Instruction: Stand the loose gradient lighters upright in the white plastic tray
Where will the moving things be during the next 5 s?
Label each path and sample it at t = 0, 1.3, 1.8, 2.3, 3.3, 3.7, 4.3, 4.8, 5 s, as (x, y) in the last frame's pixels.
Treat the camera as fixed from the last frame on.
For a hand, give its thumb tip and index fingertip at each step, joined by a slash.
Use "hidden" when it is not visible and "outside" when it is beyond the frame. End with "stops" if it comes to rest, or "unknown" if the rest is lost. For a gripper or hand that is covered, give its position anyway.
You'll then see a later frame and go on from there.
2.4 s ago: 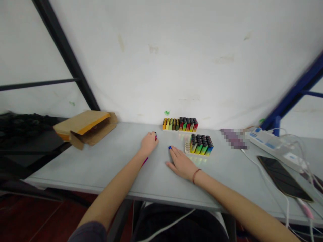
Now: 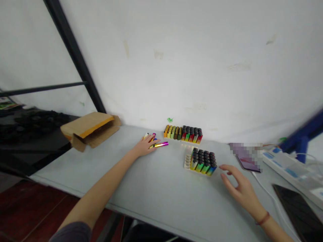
bunch of pink and yellow gradient lighters: (154, 141) (154, 135) (157, 135) (159, 134) (157, 131) stops
left hand: (155, 148)/(159, 142) (164, 139)/(161, 137) (162, 140)/(160, 133) (162, 138)/(160, 131) (162, 137)/(163, 133) (163, 136)/(164, 133) (157, 139)/(157, 132) (177, 149)/(179, 143) (197, 171)/(197, 149)
right hand: (222, 175)/(219, 170) (207, 179)/(213, 168) (206, 178)/(211, 165) (205, 176)/(210, 165) (200, 174)/(207, 159) (200, 174)/(208, 160) (202, 173)/(205, 160) (200, 172)/(204, 155) (200, 172)/(204, 156)

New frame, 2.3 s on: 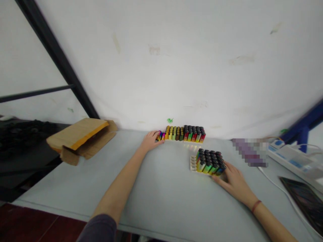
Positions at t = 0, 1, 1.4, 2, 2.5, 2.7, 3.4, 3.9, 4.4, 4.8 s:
bunch of yellow multicolour gradient lighters: (200, 161) (200, 161) (200, 161) (200, 161) (200, 161) (199, 158) (198, 156) (196, 153) (158, 144) (157, 144)
left hand: (163, 140)/(160, 132) (162, 139)/(163, 134) (163, 137)/(164, 134) (158, 141)/(157, 134) (180, 151)/(181, 143) (203, 172)/(201, 148) (201, 164)/(200, 152) (200, 156)/(196, 147) (161, 146)/(156, 141) (161, 142)/(153, 137)
right hand: (212, 176)/(215, 163) (207, 174)/(212, 157) (207, 174)/(212, 158) (208, 173)/(210, 158) (206, 172)/(208, 154) stops

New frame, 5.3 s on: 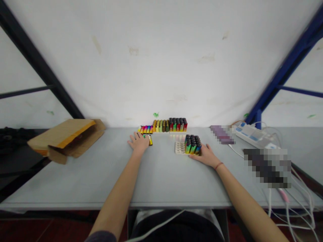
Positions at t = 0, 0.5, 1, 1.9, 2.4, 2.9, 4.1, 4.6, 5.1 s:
left hand: (145, 136)/(138, 133) (144, 137)/(139, 133) (151, 136)/(144, 131) (151, 143)/(149, 135) (145, 144)/(143, 134) (150, 143)/(153, 139) (190, 149)/(187, 137) (189, 146)/(187, 138) (188, 146)/(186, 138)

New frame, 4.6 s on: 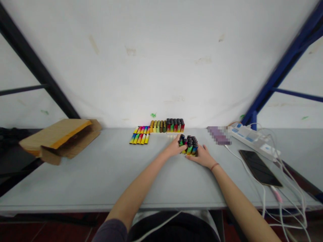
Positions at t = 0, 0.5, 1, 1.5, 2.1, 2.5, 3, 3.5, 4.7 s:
bunch of green, blue and pink gradient lighters: (182, 141) (182, 142) (181, 140) (147, 145) (141, 153) (140, 154) (138, 156) (139, 156) (138, 151)
left hand: (186, 147)/(185, 139) (186, 147)/(184, 139) (186, 141)/(182, 134) (151, 145)/(147, 139) (147, 147)/(139, 142) (144, 157)/(142, 147) (134, 157)/(134, 149) (135, 155)/(135, 150) (143, 156)/(146, 148)

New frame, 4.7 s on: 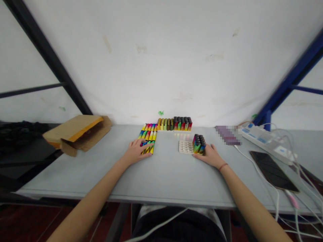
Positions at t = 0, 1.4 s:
left hand: (150, 153)/(152, 145) (201, 153)/(199, 139)

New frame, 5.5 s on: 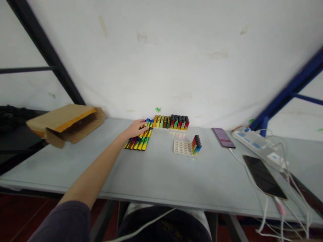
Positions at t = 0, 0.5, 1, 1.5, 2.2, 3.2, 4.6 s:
bunch of blue and red gradient lighters: (197, 145) (195, 143) (196, 143) (194, 139) (185, 126) (148, 124) (141, 131)
red gradient lighter: hidden hidden hidden hidden (187, 143) (169, 155) (146, 133)
left hand: (146, 128)/(147, 124) (147, 133)/(147, 124) (203, 151)/(197, 139) (198, 141)/(196, 135) (191, 126)/(186, 125) (154, 128)/(151, 127) (138, 131)/(141, 129)

